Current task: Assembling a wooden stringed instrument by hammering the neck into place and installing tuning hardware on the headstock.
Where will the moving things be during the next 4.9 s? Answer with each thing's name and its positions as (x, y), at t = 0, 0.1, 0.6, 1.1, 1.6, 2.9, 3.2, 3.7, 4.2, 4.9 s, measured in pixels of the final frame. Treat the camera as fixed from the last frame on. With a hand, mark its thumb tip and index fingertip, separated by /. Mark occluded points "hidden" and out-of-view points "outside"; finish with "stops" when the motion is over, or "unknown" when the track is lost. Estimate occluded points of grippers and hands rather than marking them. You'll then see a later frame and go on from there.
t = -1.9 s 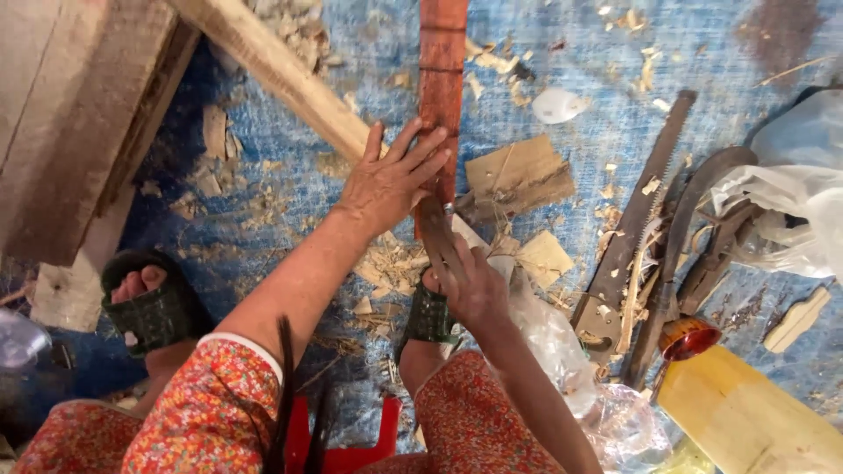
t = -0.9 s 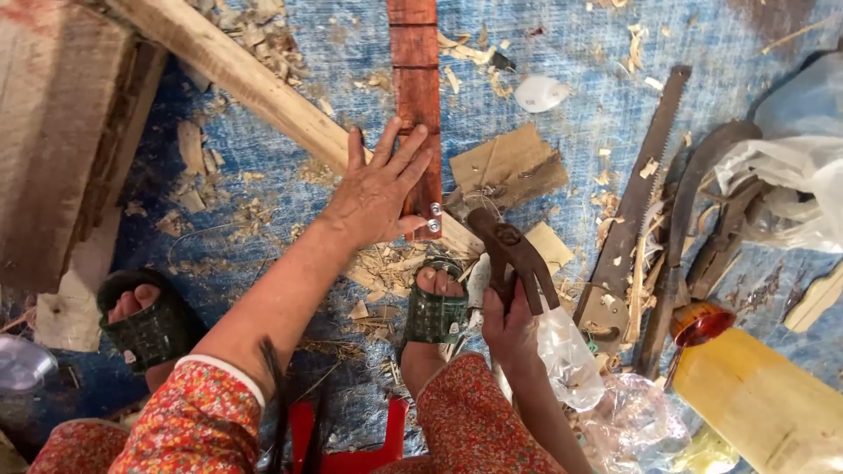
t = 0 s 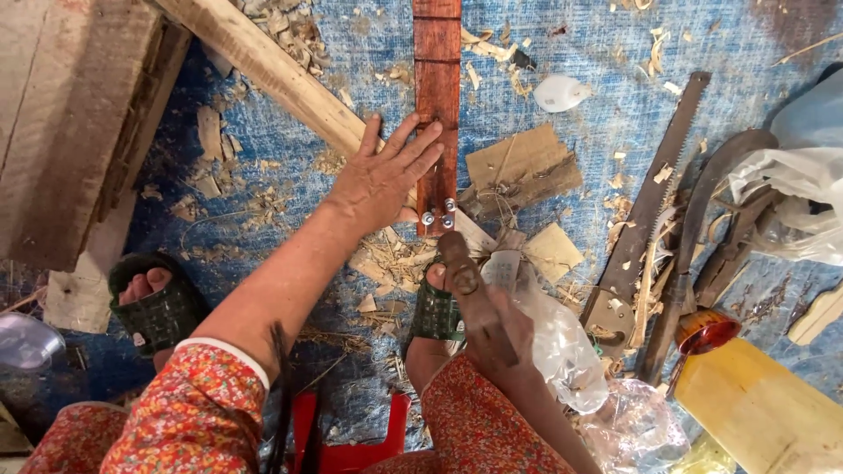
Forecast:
wooden guitar-like instrument with red neck: (437, 76) (439, 76) (436, 68) (438, 60) (444, 54) (424, 66) (425, 67) (435, 64) (433, 61) (425, 43)
claw hammer: (474, 296) (452, 253) (458, 242) (562, 253) (578, 267) (544, 260) (561, 289) (485, 271) (459, 245) (573, 280)
left hand: (408, 214)/(439, 142) (405, 213)/(440, 147) (401, 198)/(443, 146) (462, 148)/(418, 104) (465, 178)/(458, 191) (427, 193)/(458, 151) (431, 193)/(460, 146) (428, 181)/(458, 144) (431, 178)/(459, 141) (434, 170)/(423, 131)
right hand: (455, 289)/(468, 256) (436, 269)/(441, 235) (453, 269)/(446, 235) (551, 276)/(578, 253) (490, 255)/(474, 232) (539, 291)/(562, 266) (541, 322)/(558, 304) (492, 305)/(472, 258) (470, 278)/(486, 250) (543, 297)/(553, 301)

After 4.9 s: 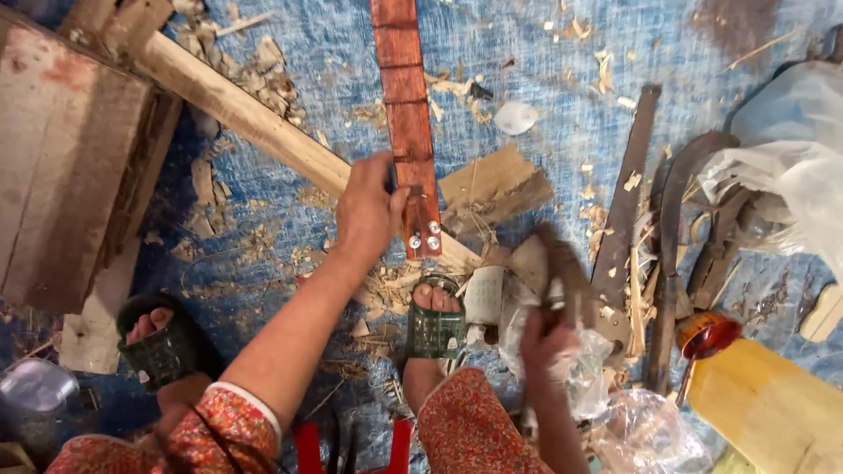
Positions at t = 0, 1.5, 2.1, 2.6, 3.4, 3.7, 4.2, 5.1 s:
wooden guitar-like instrument with red neck: (402, 79) (313, 51) (333, 105) (333, 105) (333, 105) (333, 105) (333, 105) (353, 84)
claw hammer: (556, 290) (575, 298) stops
thin wire string: hidden hidden hidden hidden (314, 199) (319, 215) (321, 175) (396, 95)
left hand: (409, 193)/(395, 158) (287, 351)/(291, 338) (221, 172)/(215, 142) outside (266, 291)/(274, 288) (266, 312)/(280, 317) (277, 341)/(284, 333) (358, 197)/(313, 144)
right hand: (529, 308)/(540, 312) (381, 399)/(361, 374) (470, 312)/(457, 273) (448, 326)/(443, 328) (352, 73)/(342, 62) (338, 72)/(321, 63) outside (398, 90)/(390, 83)

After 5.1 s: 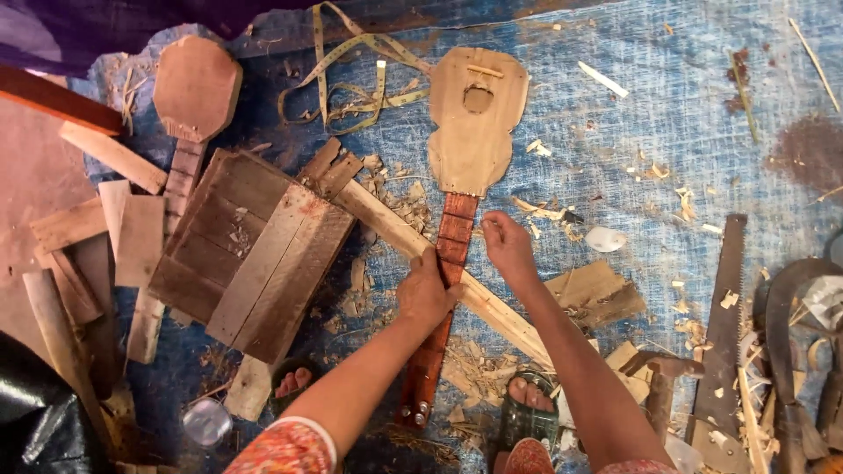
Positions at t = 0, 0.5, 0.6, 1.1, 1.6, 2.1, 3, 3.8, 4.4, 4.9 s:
wooden guitar-like instrument with red neck: (457, 221) (411, 216) (400, 226) (225, 264) (223, 244) (312, 281) (355, 294) (355, 294) (356, 294) (344, 295)
small wooden plank stool: (253, 253) (253, 253) (253, 253) (253, 253) (234, 273) (324, 312) (353, 327) stops
thin wire string: (485, 226) (461, 232) hidden hidden hidden hidden (377, 349) (412, 303) (437, 270) (409, 291)
left hand: (457, 290)/(430, 256) (390, 290)/(373, 246) (363, 303)/(349, 246) (195, 335)/(175, 289) (194, 313)/(158, 256) (250, 342)/(236, 271) (389, 326)/(405, 325) (359, 312)/(370, 303) (354, 316)/(365, 309) (350, 323)/(366, 313)
right hand: (487, 223)/(481, 220) (466, 233)/(458, 229) (442, 251)/(433, 242) (304, 300)/(303, 300) (309, 231)/(311, 233) (430, 316)/(428, 319) (352, 401)/(359, 402) (443, 278)/(436, 268) (531, 233)/(533, 215) (477, 229)/(485, 211)

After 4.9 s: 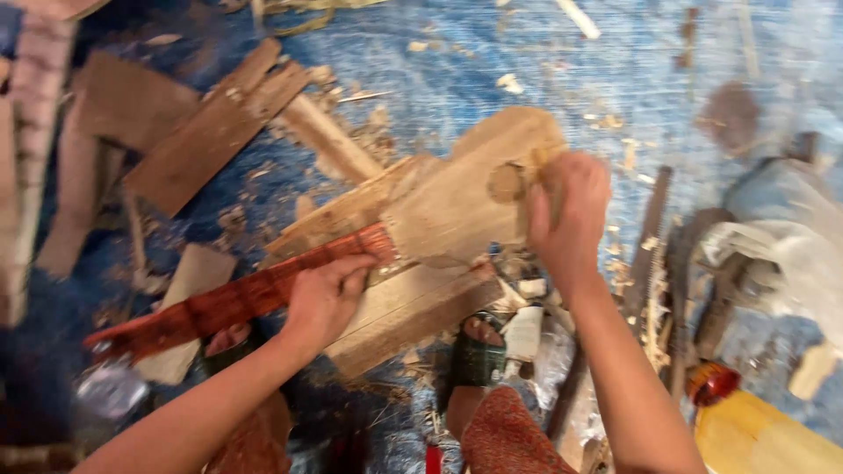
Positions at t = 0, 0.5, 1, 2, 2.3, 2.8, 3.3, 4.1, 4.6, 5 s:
wooden guitar-like instrument with red neck: (362, 248) (364, 250) (371, 230) stops
thin wire string: (433, 245) (402, 267) (421, 246) (429, 252) (400, 257) (404, 256) (398, 256) (396, 251) (395, 247) (363, 262)
left hand: (364, 277)/(379, 266) (375, 288)/(385, 278) (413, 249)/(414, 257) (420, 264)/(422, 267) (382, 259)/(386, 256) (395, 258)/(386, 255) (387, 260)/(387, 256) (403, 240)/(397, 245) (373, 247)/(368, 245) (384, 250)/(377, 253)
right hand: (527, 187)/(538, 169) (426, 245)/(420, 243) (426, 244)/(420, 238) (425, 250)/(417, 241) (423, 248)/(412, 225) (426, 248)/(411, 234) (425, 250)/(407, 240) (424, 255)/(409, 239) (423, 254)/(404, 237) (418, 247)/(399, 240)

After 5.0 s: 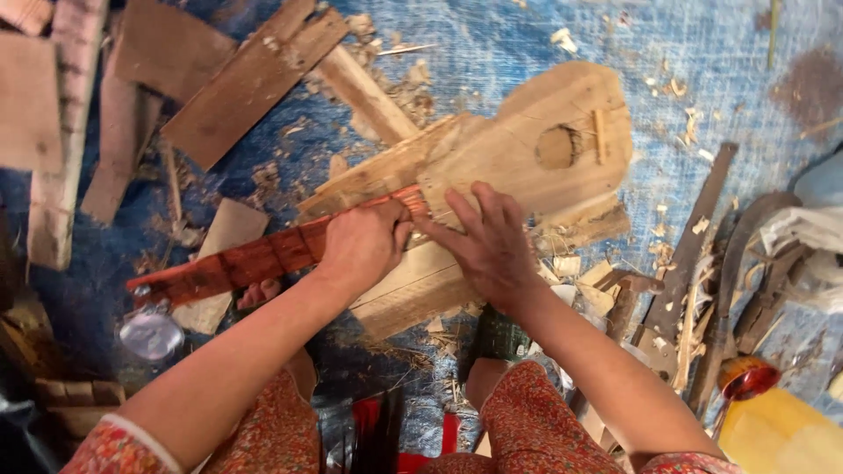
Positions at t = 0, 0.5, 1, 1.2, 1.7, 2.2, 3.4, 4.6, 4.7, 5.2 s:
wooden guitar-like instrument with red neck: (399, 204) (381, 218) (378, 211) (373, 208) (365, 201) (373, 190) (223, 253) (310, 216) (307, 218) (258, 234)
thin wire string: (385, 239) (344, 256) (305, 264) (289, 267) (284, 262) (281, 256) (182, 297) hidden hidden hidden
left hand: (407, 228)/(400, 230) (256, 288)/(257, 280) (176, 319)/(181, 312) (162, 316)/(162, 313) (159, 308)/(158, 306) (150, 307)/(150, 308) (173, 309)/(173, 303) (176, 321)/(177, 320) (178, 322)/(177, 321) (206, 329)/(201, 329)
right hand: (443, 227)/(423, 218) (449, 217)/(426, 213) (476, 225)/(428, 206) (481, 226)/(426, 203) (462, 221)/(415, 194) (472, 217)/(422, 183) (189, 284)/(192, 281) (254, 275)/(208, 257) (251, 273)/(206, 259) (213, 283)/(200, 279)

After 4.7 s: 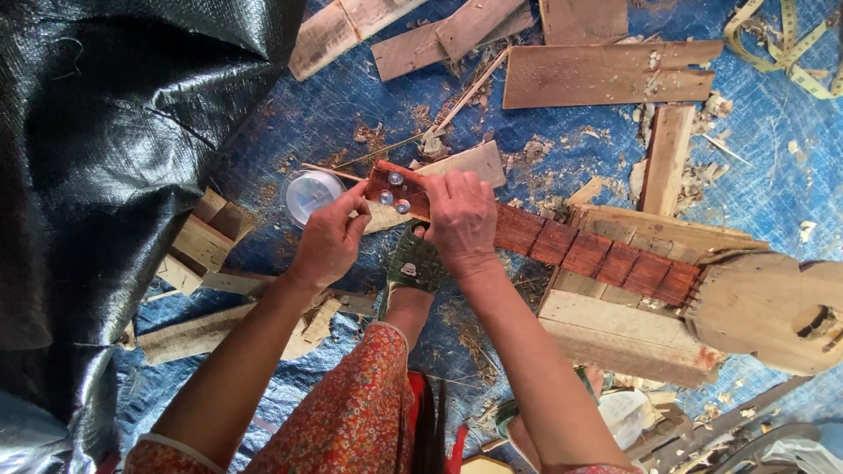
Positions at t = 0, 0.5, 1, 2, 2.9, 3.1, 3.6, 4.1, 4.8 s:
left hand: (366, 216)/(369, 215) (368, 235)/(369, 233) (372, 266)/(375, 258) (376, 246)/(374, 239) (401, 199)/(393, 206) (395, 209)/(385, 216) (394, 207)/(386, 205) (358, 199)/(353, 197) (372, 243)/(362, 240)
right hand: (431, 217)/(430, 183) (428, 211)/(433, 203) (450, 256)/(447, 225) (451, 247)/(446, 211) (448, 239)/(450, 201) stops

